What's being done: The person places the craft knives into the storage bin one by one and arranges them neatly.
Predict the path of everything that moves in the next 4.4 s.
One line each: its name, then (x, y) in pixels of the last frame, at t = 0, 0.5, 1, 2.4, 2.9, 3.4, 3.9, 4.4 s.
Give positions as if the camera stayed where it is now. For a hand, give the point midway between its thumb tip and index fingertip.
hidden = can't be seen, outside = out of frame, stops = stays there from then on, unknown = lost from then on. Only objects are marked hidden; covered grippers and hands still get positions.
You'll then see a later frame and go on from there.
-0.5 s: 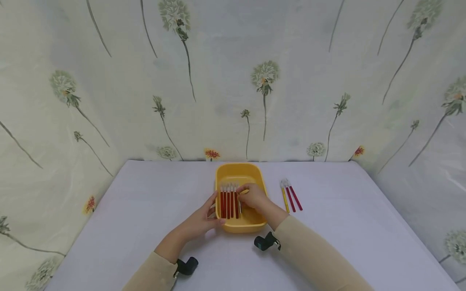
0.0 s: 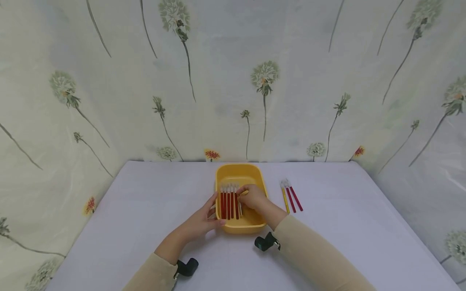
right hand: (246, 195) (247, 195) (248, 187) (293, 178) (299, 182) (300, 186) (299, 190) (299, 191)

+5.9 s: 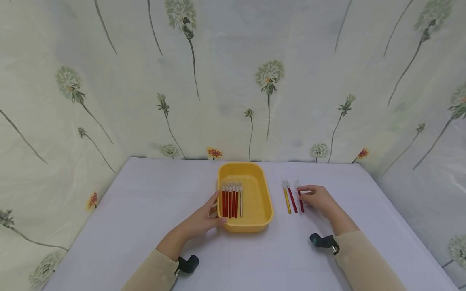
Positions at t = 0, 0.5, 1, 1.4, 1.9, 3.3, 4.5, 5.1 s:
red craft knife: (300, 197) (298, 195) (289, 191) (280, 190) (265, 190) (244, 195) (244, 199) (251, 204)
right hand: (304, 192) (302, 188) (294, 184) (285, 182) (271, 181) (250, 191) stops

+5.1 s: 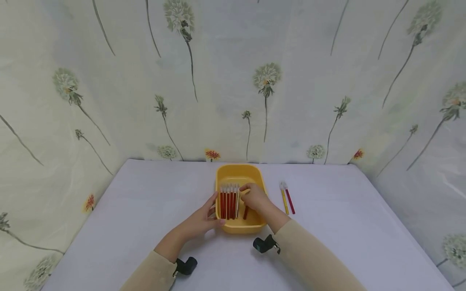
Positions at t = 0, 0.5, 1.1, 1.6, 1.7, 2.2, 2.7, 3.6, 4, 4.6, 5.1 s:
red craft knife: (289, 199) (289, 199) (289, 199) (289, 199) (289, 199) (289, 199) (290, 199) (291, 198) (291, 199) (286, 194) (277, 191)
right hand: (250, 192) (252, 189) (268, 184) (283, 184) (286, 184) (293, 190) (293, 194) (295, 195) (295, 194) (290, 188) (281, 185)

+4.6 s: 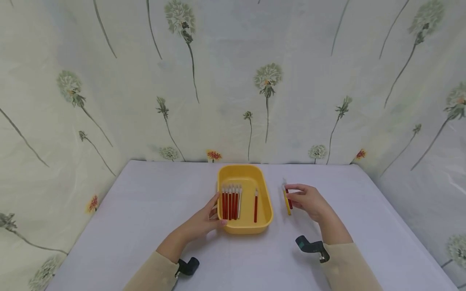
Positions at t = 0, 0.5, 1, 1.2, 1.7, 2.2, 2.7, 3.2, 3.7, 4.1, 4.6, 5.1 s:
red craft knife: (288, 194) (278, 191) (265, 192) (259, 191) (248, 195) (244, 197) (244, 198) (243, 198) (246, 202) stops
right hand: (292, 189) (283, 185) (271, 187) (265, 187) (254, 192) (250, 194) (250, 193) (250, 193) (250, 193) (250, 192) (263, 184) (281, 185)

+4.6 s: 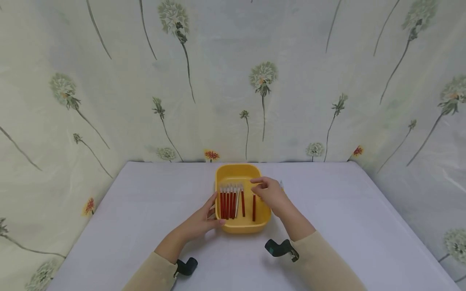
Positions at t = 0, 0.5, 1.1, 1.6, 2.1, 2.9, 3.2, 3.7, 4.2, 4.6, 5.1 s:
gold craft knife: (283, 198) (283, 198) (283, 198) (284, 197) (284, 196) (284, 196) (282, 194) (273, 188) (257, 188) (250, 190) (246, 192)
right hand: (260, 183) (277, 184) (290, 191) (290, 196) (289, 199) (290, 196) (288, 192) (279, 186) (265, 186) (258, 187) (254, 190)

